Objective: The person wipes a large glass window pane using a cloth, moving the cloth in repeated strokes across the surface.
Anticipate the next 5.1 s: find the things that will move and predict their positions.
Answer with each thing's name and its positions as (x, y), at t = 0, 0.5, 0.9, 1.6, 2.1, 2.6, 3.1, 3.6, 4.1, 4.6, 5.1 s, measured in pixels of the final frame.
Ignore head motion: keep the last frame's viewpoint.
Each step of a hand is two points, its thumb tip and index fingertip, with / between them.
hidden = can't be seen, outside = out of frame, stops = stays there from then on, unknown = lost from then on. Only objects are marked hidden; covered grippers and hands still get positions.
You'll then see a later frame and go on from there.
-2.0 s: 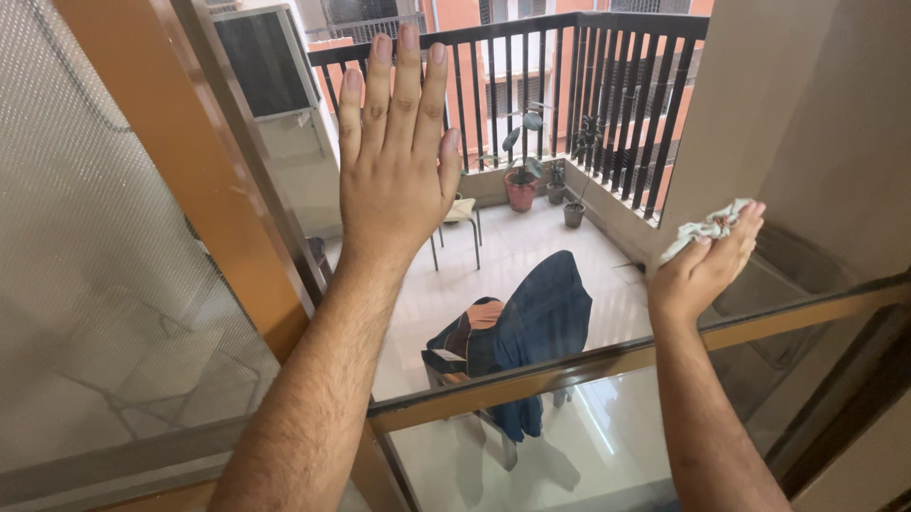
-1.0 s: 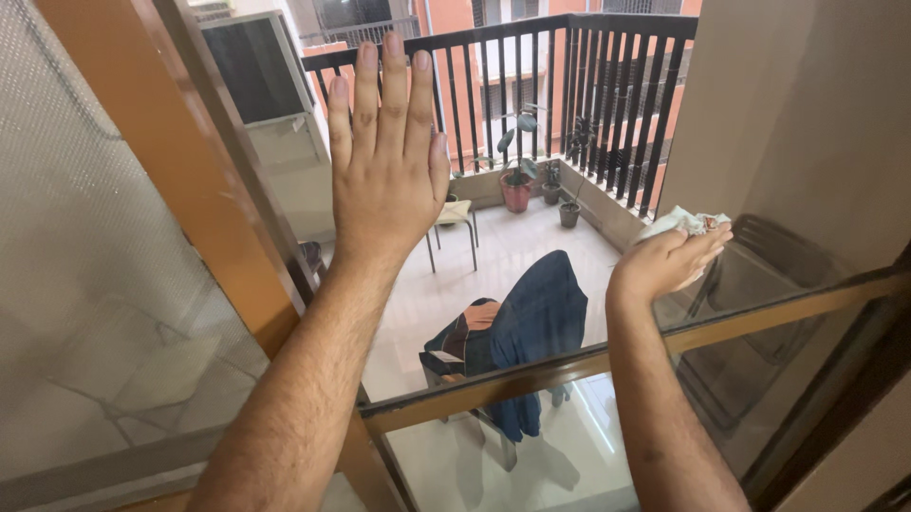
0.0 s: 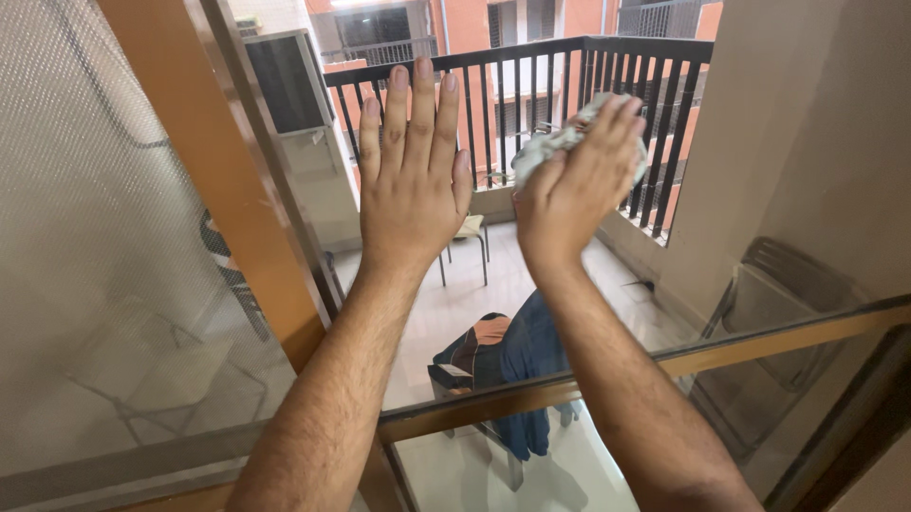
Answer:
pale green cloth: (576, 148) (526, 153) (559, 170) (705, 210) (706, 247) (668, 218) (583, 91) (507, 99) (582, 62) outside outside
left hand: (464, 153)/(447, 77) (460, 154)/(446, 81) (456, 155)/(444, 81) (456, 153)/(443, 82) (454, 155)/(444, 84) (459, 158)/(443, 85) (460, 168)/(445, 95) (447, 176)/(433, 111) (437, 183)/(427, 118) (429, 184)/(418, 120) (430, 181)/(416, 118)
right hand: (565, 153)/(619, 101) (505, 176)/(515, 105) (548, 185)/(544, 123) (697, 216)/(738, 175) (702, 252)/(752, 231) (652, 211)/(715, 188) (528, 97)/(580, 21) (476, 142)/(454, 69) (558, 108)/(530, 40) outside outside

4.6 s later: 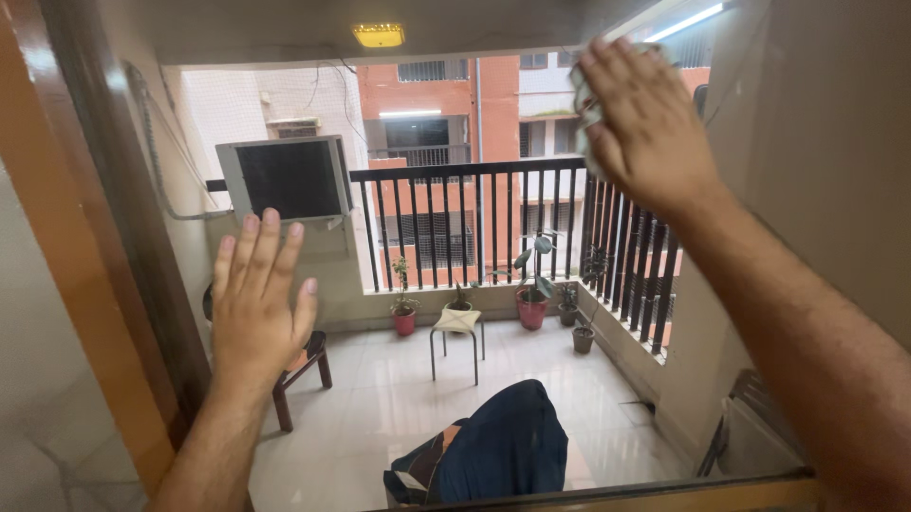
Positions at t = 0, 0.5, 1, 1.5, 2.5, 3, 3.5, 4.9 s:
pale green cloth: (615, 102) (749, 80) (737, 110) (665, 99) (318, 97) (228, 106) (143, 163) (411, 134)
left hand: (310, 281)/(297, 226) (309, 279)/(295, 225) (314, 278)/(301, 223) (310, 279)/(295, 222) (312, 290)/(290, 235) (308, 293)/(292, 247) (305, 301)/(283, 261) (293, 298)/(278, 245)
right hand: (592, 122)/(593, 55) (733, 91)/(772, 28) (717, 99)/(780, 66) (639, 92)/(701, 49) (285, 118)/(282, 38) (197, 139)/(169, 64) (122, 221)/(67, 172) (405, 156)/(380, 108)

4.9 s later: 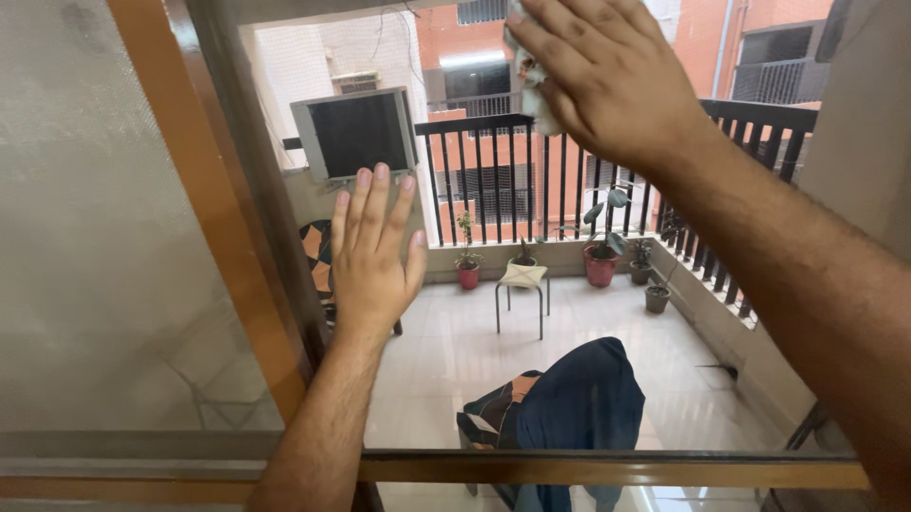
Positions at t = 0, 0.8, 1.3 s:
pale green cloth: (555, 50) (742, 48) (614, 133)
right hand: (545, 76)/(525, 22) (722, 75)/(746, 17) (584, 142)/(617, 84)

